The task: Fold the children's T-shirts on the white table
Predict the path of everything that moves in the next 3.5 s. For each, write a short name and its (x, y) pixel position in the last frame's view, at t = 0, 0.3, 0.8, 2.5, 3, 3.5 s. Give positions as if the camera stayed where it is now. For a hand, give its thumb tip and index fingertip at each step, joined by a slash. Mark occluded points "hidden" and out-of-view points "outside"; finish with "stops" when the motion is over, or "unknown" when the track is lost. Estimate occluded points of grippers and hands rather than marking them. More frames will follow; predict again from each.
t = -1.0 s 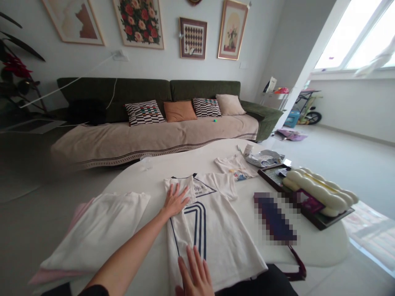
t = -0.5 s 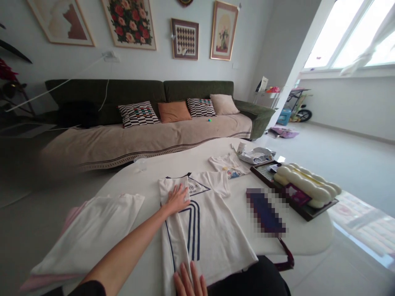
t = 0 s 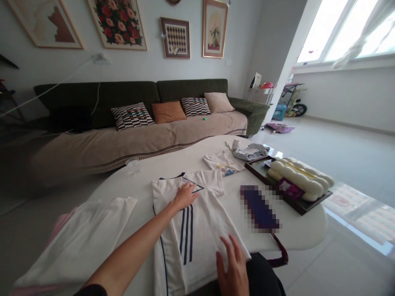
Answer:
white number 7 jersey with navy trim: (194, 230) (195, 223) (182, 232) (175, 217) (181, 228) (179, 228)
left hand: (200, 194)/(198, 187) (222, 192)/(220, 187) (174, 188)/(171, 183) (187, 190)/(185, 180) (187, 189)/(186, 180) (177, 278)/(181, 254)
right hand: (216, 256)/(218, 241) (234, 240)/(238, 232) (205, 277)/(194, 259) (184, 236)/(183, 217) unknown

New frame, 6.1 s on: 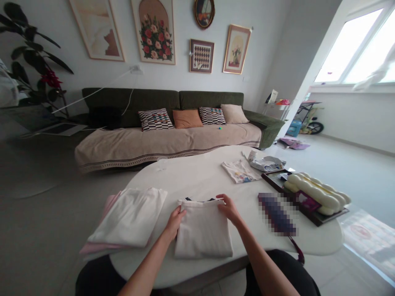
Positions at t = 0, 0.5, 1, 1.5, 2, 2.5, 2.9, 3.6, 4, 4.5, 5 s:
white number 7 jersey with navy trim: (203, 229) (203, 224) (202, 227) (202, 226) (201, 229) (199, 232) (200, 238) (203, 236) (201, 236) (198, 219) (200, 221)
left hand: (188, 210)/(189, 207) (187, 203)/(186, 199) (204, 229)/(203, 210) (207, 242)/(202, 208) unknown
right hand: (220, 206)/(216, 198) (219, 203)/(216, 195) (202, 219)/(201, 206) (200, 221)/(201, 205) unknown

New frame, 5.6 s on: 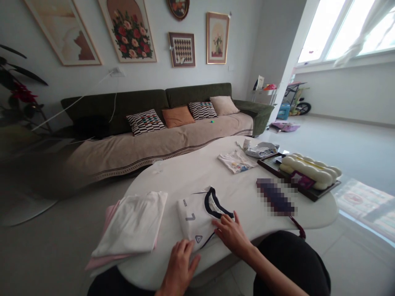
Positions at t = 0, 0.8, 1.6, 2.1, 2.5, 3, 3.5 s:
white number 7 jersey with navy trim: (201, 219) (208, 220) (218, 224) (229, 210) (242, 163) (240, 158) (240, 162)
left hand: (199, 255)/(198, 242) (187, 225)/(184, 219) unknown
right hand: (218, 229)/(213, 224) (231, 225)/(233, 221) (236, 217)/(236, 223) (247, 211)/(243, 204) (255, 158)/(252, 155) (234, 172)/(232, 165) (220, 213)/(217, 204)

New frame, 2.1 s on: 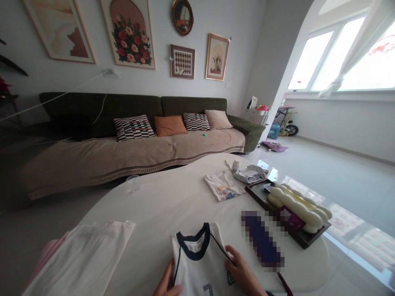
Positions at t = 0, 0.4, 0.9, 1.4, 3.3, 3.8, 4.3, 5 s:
white number 7 jersey with navy trim: (202, 265) (227, 193) (225, 183) (224, 197) stops
white T-shirt with car print: (86, 261) (86, 261) (86, 261) (84, 268) hidden (122, 243) (121, 261) (127, 275)
left hand: (182, 279)/(180, 249) (211, 199)/(206, 186) (199, 214)/(195, 208) outside/(93, 288) unknown
right hand: (226, 261)/(223, 249) (242, 189)/(239, 184) (219, 199)/(218, 191) (194, 260)/(193, 245) outside/(178, 277) outside/(178, 278) outside/(171, 285) (158, 289)/(156, 280)

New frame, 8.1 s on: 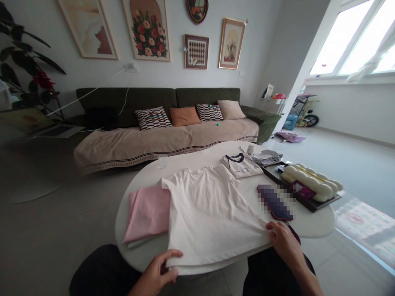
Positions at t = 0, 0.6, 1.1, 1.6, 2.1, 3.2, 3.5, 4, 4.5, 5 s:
white T-shirt with car print: (210, 217) (206, 215) (207, 215) (209, 209) hidden (215, 212) (214, 210) (212, 208) (214, 210) (209, 212)
left hand: (177, 274)/(182, 257) (159, 214)/(157, 205) (180, 205)/(179, 195) (206, 199)/(203, 188) unknown
right hand: (273, 233)/(267, 230) (204, 229)/(205, 214) (204, 229)/(205, 214) (224, 206)/(221, 206) unknown

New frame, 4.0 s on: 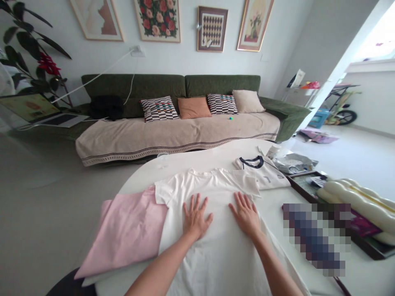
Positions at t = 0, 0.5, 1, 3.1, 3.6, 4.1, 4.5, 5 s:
white T-shirt with car print: (219, 232) (222, 237) (215, 240) (216, 233) (230, 233) (230, 235) (232, 237) (233, 241)
left hand: (213, 215)/(208, 198) (206, 212)/(203, 197) (165, 193)/(164, 191) (170, 176)/(170, 174) (202, 170)/(202, 167) (215, 198)/(207, 185) (257, 201)/(254, 192) (237, 183)/(237, 183)
right hand: (229, 207)/(234, 195) (196, 256)/(204, 233) outside/(206, 277) unknown

